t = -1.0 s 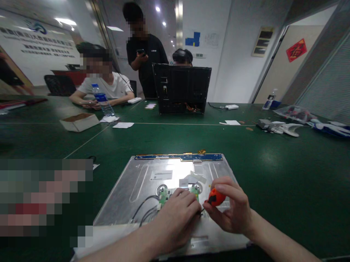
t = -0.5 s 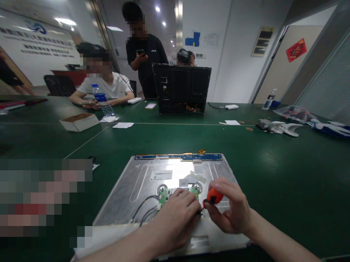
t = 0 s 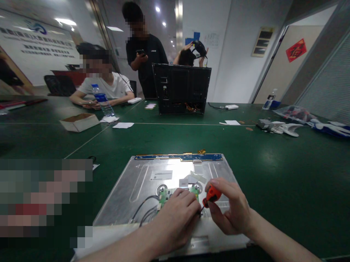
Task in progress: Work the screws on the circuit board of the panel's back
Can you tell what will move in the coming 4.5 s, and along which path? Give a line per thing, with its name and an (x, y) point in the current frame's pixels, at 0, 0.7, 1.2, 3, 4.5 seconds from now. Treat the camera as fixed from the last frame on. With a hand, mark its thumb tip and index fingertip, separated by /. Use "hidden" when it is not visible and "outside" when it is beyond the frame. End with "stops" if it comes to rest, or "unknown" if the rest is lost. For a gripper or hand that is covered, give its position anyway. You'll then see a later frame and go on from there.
left hand: (196, 215)/(202, 214) (195, 215)/(202, 215) (197, 215)/(203, 214) (191, 241)/(190, 238) (197, 214)/(200, 214)

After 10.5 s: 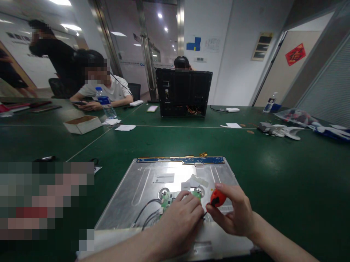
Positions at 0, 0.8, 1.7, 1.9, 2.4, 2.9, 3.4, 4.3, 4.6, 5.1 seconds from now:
right hand: (214, 205)/(214, 185) (214, 210)/(212, 192) (220, 206)/(212, 188) (217, 207)/(215, 191) (220, 207)/(212, 190) (218, 206)/(213, 190) (212, 209)/(208, 190) (214, 205)/(212, 185) (213, 207)/(216, 191) (213, 205)/(209, 187)

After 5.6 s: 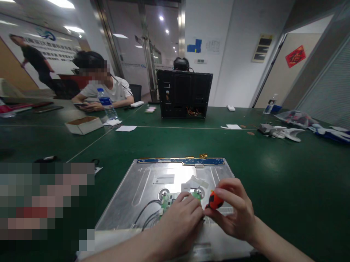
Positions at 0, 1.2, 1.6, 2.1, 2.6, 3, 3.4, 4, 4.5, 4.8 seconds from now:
right hand: (212, 207)/(213, 193) (216, 209)/(216, 191) (220, 207)/(217, 194) (216, 205)/(214, 195) (216, 206)/(217, 195) (217, 208)/(217, 193) (221, 205)/(214, 193) (220, 204)/(215, 197) (216, 207)/(217, 194) (219, 209)/(218, 194)

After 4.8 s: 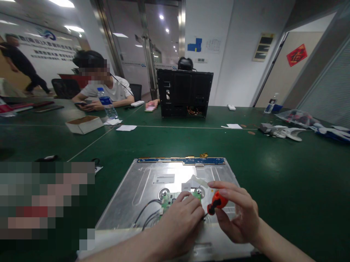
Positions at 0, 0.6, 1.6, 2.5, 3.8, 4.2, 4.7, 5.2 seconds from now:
orange and black screwdriver: (218, 202) (216, 200) (212, 196) (214, 198) (218, 198) (215, 198) (221, 200) (219, 200)
right hand: (219, 208)/(219, 194) (217, 207)/(217, 191) (215, 201)/(214, 190) (216, 204)/(217, 189) (214, 204)/(219, 187) (220, 203)/(220, 188) (219, 208)/(226, 190) (215, 208)/(221, 190)

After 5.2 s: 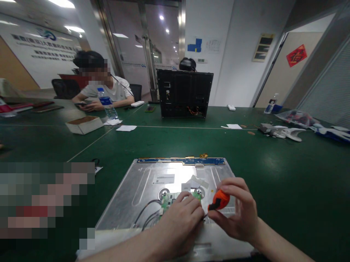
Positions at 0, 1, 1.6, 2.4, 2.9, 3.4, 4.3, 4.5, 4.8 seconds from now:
right hand: (215, 208)/(221, 190) (218, 205)/(219, 187) (220, 206)/(218, 188) (213, 207)/(214, 189) (219, 211)/(219, 190) (218, 207)/(217, 188) (213, 204)/(213, 185) (218, 205)/(216, 184) (214, 206)/(216, 189)

